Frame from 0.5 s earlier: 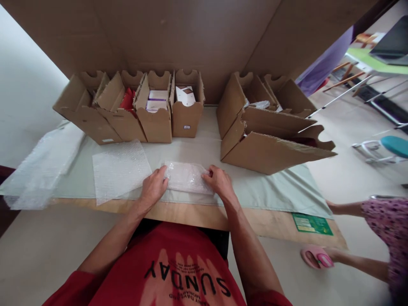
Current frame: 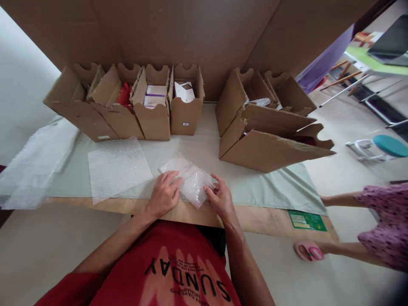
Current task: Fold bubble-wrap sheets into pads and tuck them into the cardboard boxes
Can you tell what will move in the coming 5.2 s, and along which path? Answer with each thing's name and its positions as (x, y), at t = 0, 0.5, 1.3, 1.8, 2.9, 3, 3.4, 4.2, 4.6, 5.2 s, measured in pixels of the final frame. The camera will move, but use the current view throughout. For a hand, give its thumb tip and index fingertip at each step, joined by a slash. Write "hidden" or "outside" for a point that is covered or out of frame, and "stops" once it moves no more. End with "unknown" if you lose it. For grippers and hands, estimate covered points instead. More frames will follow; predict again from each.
small bubble-wrap sheet: (190, 180) (184, 179) (183, 178) (184, 177) (202, 197) (211, 197) (302, 153) (274, 148) (264, 149) hidden
cardboard box with red-and-white packets: (269, 143) (269, 143) (269, 143) (269, 143) (269, 143) (269, 143) (269, 143) (274, 144) (276, 141) (281, 142)
left hand: (175, 186)/(185, 177) (179, 192)/(187, 186) (172, 179)/(173, 178) (171, 179)/(169, 163) (183, 192)/(194, 201) (189, 194)/(203, 205) (246, 141)/(262, 127) (248, 156)/(255, 157) (247, 154)/(253, 156) (246, 144)/(235, 124)
right hand: (204, 187)/(208, 175) (209, 187)/(213, 172) (193, 179)/(194, 167) (191, 173)/(191, 171) (224, 199)/(214, 191) (216, 200)/(211, 189) (310, 160)/(302, 159) (292, 145)/(289, 151) (273, 148)/(275, 150) (308, 171)/(323, 159)

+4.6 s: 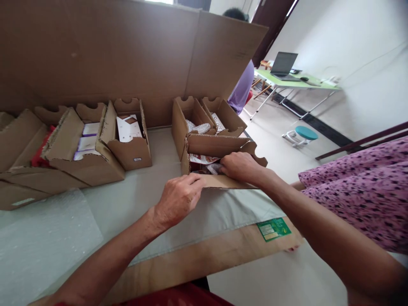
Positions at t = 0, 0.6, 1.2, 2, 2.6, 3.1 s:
small bubble-wrap sheet: (215, 169) hidden hidden hidden (176, 180) (176, 180)
cardboard box with red-and-white packets: (220, 163) (223, 166) (169, 195) (178, 213) (158, 192) (168, 175)
left hand: (196, 185)/(203, 185) (194, 174)/(180, 153) (133, 213)/(131, 192) (153, 260)/(129, 227) (142, 239)/(125, 217) (165, 223)/(147, 203)
right hand: (222, 167)/(225, 167) (252, 187)/(261, 170) (206, 201)/(201, 184) (218, 203)/(213, 181) (192, 191)/(189, 172) unknown

